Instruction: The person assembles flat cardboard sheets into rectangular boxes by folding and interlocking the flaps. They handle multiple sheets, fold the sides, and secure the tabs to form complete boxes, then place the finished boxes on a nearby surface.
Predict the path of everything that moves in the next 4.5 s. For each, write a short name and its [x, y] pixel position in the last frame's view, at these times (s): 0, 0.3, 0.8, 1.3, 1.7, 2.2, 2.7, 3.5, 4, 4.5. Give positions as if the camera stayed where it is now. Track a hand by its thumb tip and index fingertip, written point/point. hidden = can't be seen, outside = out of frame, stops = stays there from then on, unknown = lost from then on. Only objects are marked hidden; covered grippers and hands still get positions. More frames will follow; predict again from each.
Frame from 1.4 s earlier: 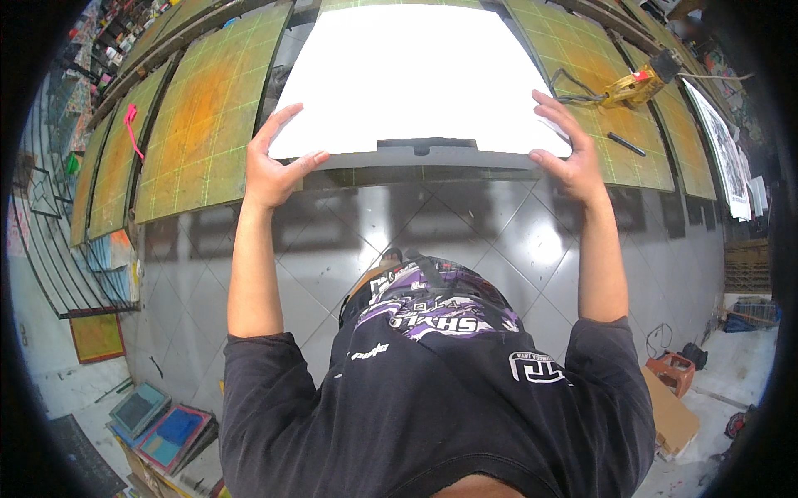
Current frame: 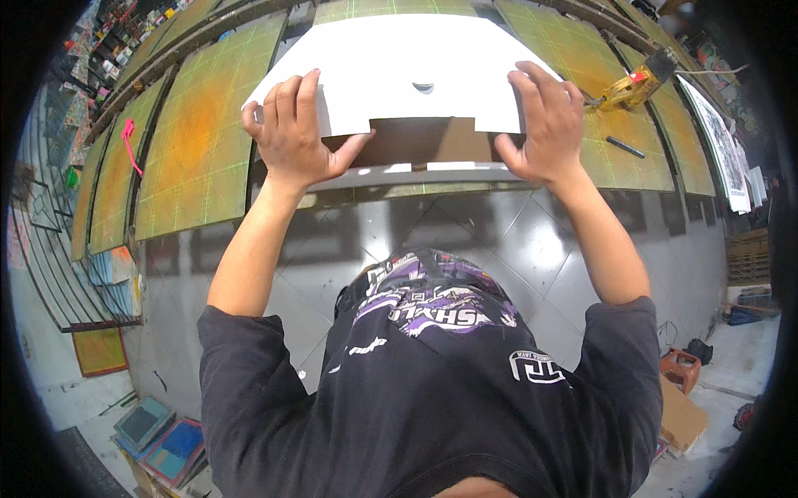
white cardboard box: [411, 93] [411, 97] [410, 91] [420, 86] [449, 90] [442, 81] [434, 82] [408, 85] [394, 83] [393, 86]
left hand: [361, 122]/[320, 75] [377, 149]/[335, 112] [383, 147]/[343, 122] [376, 148]/[340, 118] [354, 155]/[321, 107] [324, 154]/[297, 107] [325, 157]/[298, 112] [357, 147]/[321, 112] [350, 148]/[326, 117] [357, 163]/[341, 128]
right hand: [502, 125]/[512, 74] [483, 152]/[497, 112] [479, 152]/[489, 116] [484, 145]/[489, 119] [521, 147]/[547, 123] [476, 143]/[521, 111] [483, 135]/[513, 106] [491, 146]/[507, 106] [490, 149]/[505, 115] [488, 166]/[491, 135]

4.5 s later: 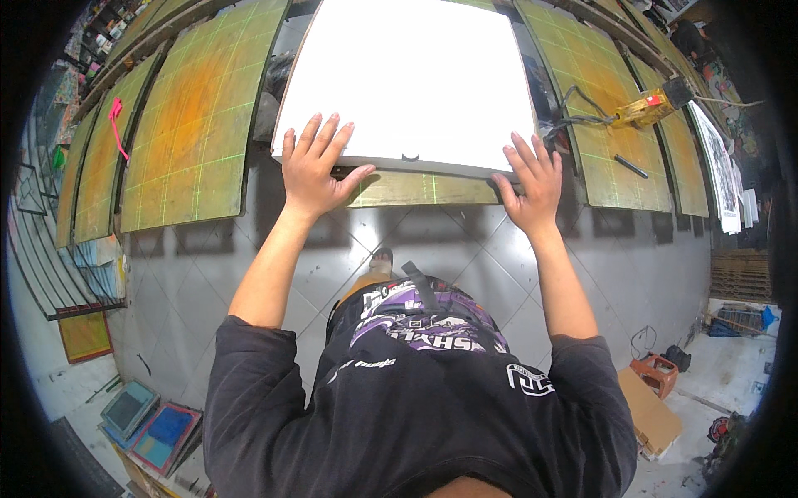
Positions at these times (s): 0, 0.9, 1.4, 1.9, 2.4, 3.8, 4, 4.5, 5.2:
white cardboard box: [409, 85] [397, 75] [454, 42] [655, 304] [690, 318] [731, 281] [735, 275] [746, 244] [755, 214]
left hand: [364, 164]/[349, 125] [294, 109]/[278, 95] [251, 166]/[243, 107] [581, 299]/[589, 262] [673, 307]/[672, 291] [727, 266]/[724, 268] [731, 265]/[729, 265] [743, 241]/[741, 236] [754, 217]/[753, 212]
right hand: [498, 177]/[506, 147] [511, 148]/[537, 127] [554, 197]/[593, 169] [627, 383]/[639, 371] [661, 380]/[660, 370] [725, 311]/[722, 310] [729, 305]/[726, 304] [744, 268]/[742, 265] [757, 225]/[755, 222]

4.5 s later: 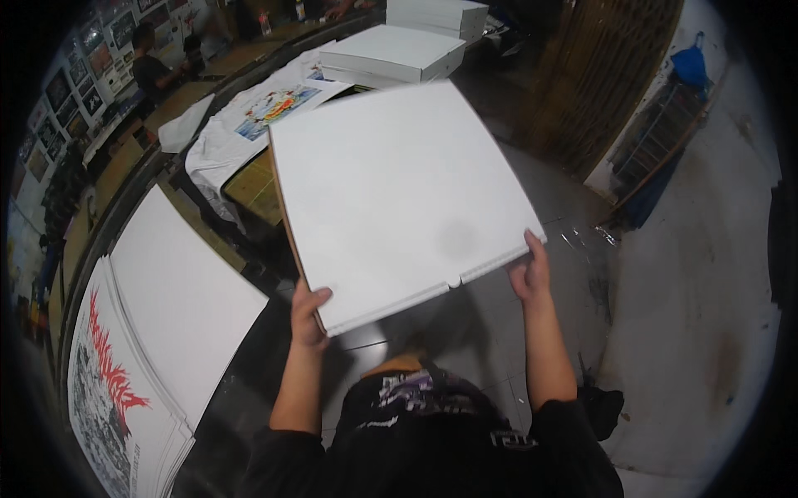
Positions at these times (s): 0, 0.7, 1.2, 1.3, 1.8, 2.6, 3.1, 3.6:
white cardboard box: [401, 199] [409, 22] [407, 39] [404, 39] [416, 32] hidden hidden hidden
left hand: [323, 291]/[322, 258] [382, 44]/[369, 44] [419, 76]/[398, 66] [416, 75]/[394, 67] [414, 82]/[386, 79] [540, 381]/[537, 387] [563, 428]/[560, 425] outside
right hand: [527, 230]/[516, 221] [464, 17]/[458, 23] [451, 34]/[454, 40] [448, 35]/[451, 41] [444, 50]/[440, 28] [509, 333]/[499, 347] [510, 488]/outside outside

